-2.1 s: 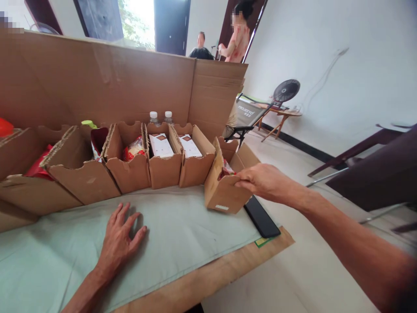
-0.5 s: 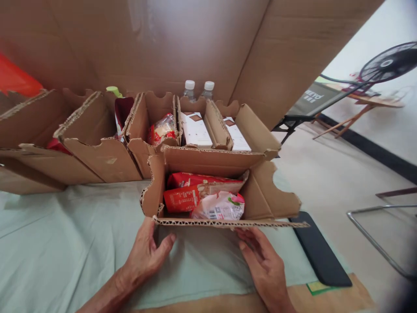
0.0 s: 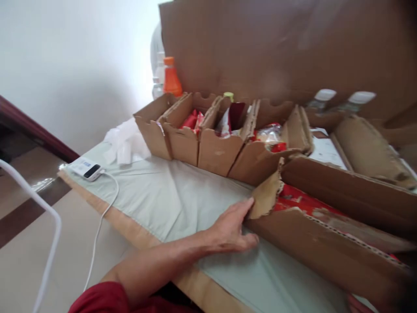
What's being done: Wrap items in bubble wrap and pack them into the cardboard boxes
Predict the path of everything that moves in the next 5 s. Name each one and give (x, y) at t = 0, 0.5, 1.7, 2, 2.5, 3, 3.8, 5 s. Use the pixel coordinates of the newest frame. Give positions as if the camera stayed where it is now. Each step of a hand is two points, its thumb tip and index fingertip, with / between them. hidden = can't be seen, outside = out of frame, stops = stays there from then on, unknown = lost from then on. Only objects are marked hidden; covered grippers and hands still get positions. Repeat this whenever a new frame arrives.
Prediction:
cardboard box with red snack packets: (332, 230) (320, 219) (320, 219) (320, 219) (330, 248) (375, 272) (367, 238) (367, 238)
bubble wrap strip: (111, 156) (111, 156) (184, 237) (200, 257) (197, 260) (194, 263) (208, 235) (207, 237)
left hand: (259, 246)/(257, 199) (160, 209)/(165, 198) (171, 236)/(181, 220) (196, 249)/(197, 222) unknown

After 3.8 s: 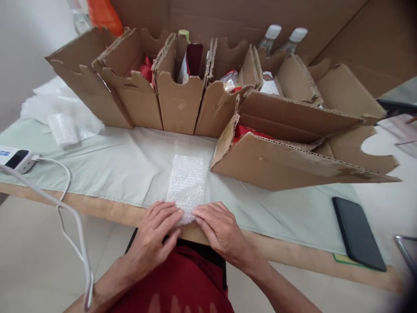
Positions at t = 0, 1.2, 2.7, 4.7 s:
cardboard box with red snack packets: (296, 146) (296, 146) (304, 150) hidden
bubble wrap strip: (186, 187) (186, 190) (293, 132) hidden
left hand: (175, 227)/(186, 214) (170, 205)/(174, 194) (241, 164)/(258, 160) unknown
right hand: (199, 217)/(190, 214) (192, 207)/(184, 204) (322, 120)/(300, 124) unknown

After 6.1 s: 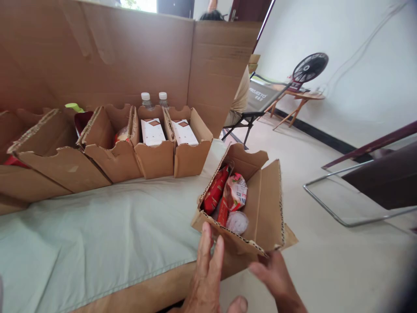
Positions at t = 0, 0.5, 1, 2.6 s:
cardboard box with red snack packets: (242, 204) (229, 151) (215, 131) (215, 131)
left hand: (243, 290)/(220, 237) (182, 253)/(192, 238) (182, 253)/(194, 241) unknown

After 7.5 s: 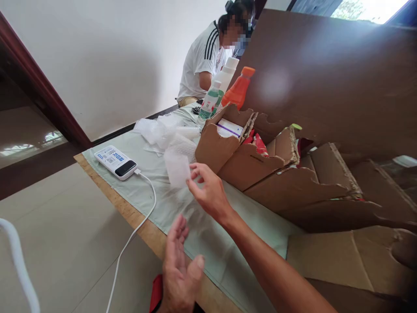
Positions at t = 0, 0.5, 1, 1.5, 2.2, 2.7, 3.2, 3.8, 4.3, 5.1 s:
bubble wrap strip: (177, 168) (224, 312) outside outside outside outside outside outside outside (272, 284)
left hand: (198, 251)/(181, 219) outside/(208, 260) outside (268, 284)/(264, 281) (253, 277)/(243, 236) outside/(301, 304) outside/(284, 312) (251, 283)/(242, 281) (241, 291)/(280, 293) (249, 299)/(255, 269)
right hand: (189, 180)/(192, 182) outside outside outside outside outside outside outside outside outside

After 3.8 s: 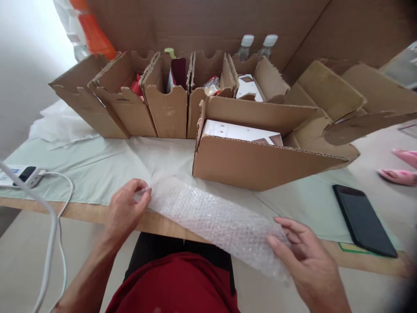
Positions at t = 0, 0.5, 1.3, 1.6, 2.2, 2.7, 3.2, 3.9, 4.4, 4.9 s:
bubble wrap strip: (218, 222) (180, 205) (170, 181) (169, 189) (170, 197) (175, 194) (182, 226) (341, 128) (295, 142) hidden
left hand: (148, 188)/(147, 190) (145, 196)/(162, 181) (160, 198)/(156, 179) (160, 221)/(164, 207) (156, 218)/(162, 204) (149, 215)/(149, 201) (175, 228)/(173, 201) (197, 221)/(201, 208) (194, 221)/(201, 209) (210, 179)/(184, 147)
right hand: (266, 232)/(269, 218) (194, 253)/(192, 229) (185, 212)/(177, 205) (181, 212)/(173, 211) (179, 213)/(172, 206) (182, 203)/(178, 194) (184, 251)/(190, 198) (371, 116)/(378, 88) (302, 140)/(296, 139) (412, 153)/(406, 144)

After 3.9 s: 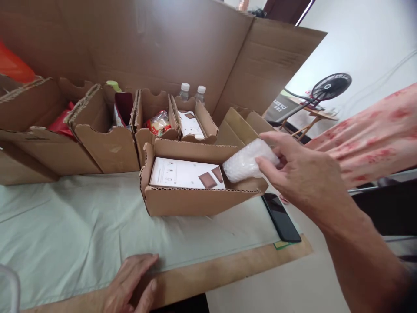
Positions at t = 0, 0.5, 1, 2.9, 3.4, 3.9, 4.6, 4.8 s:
cardboard box with white carton: (199, 178) (199, 178) (199, 178) (221, 204) (267, 209) (255, 168) (253, 141) (253, 141)
bubble wrap strip: (249, 163) (227, 172) hidden hidden hidden hidden hidden hidden
left hand: (154, 278)/(158, 257) (151, 277)/(157, 259) (160, 226)/(127, 194) (162, 251)/(135, 199) (264, 296)/(226, 238) (247, 245)/(244, 205) (222, 275)/(231, 263) (221, 273)/(231, 263)
right hand: (261, 156)/(259, 137) (230, 171)/(227, 169) (282, 185)/(279, 176) (276, 199)/(248, 169) (280, 179)/(259, 165) (265, 181)/(246, 173) (236, 181)/(231, 172) (213, 159)/(211, 137)

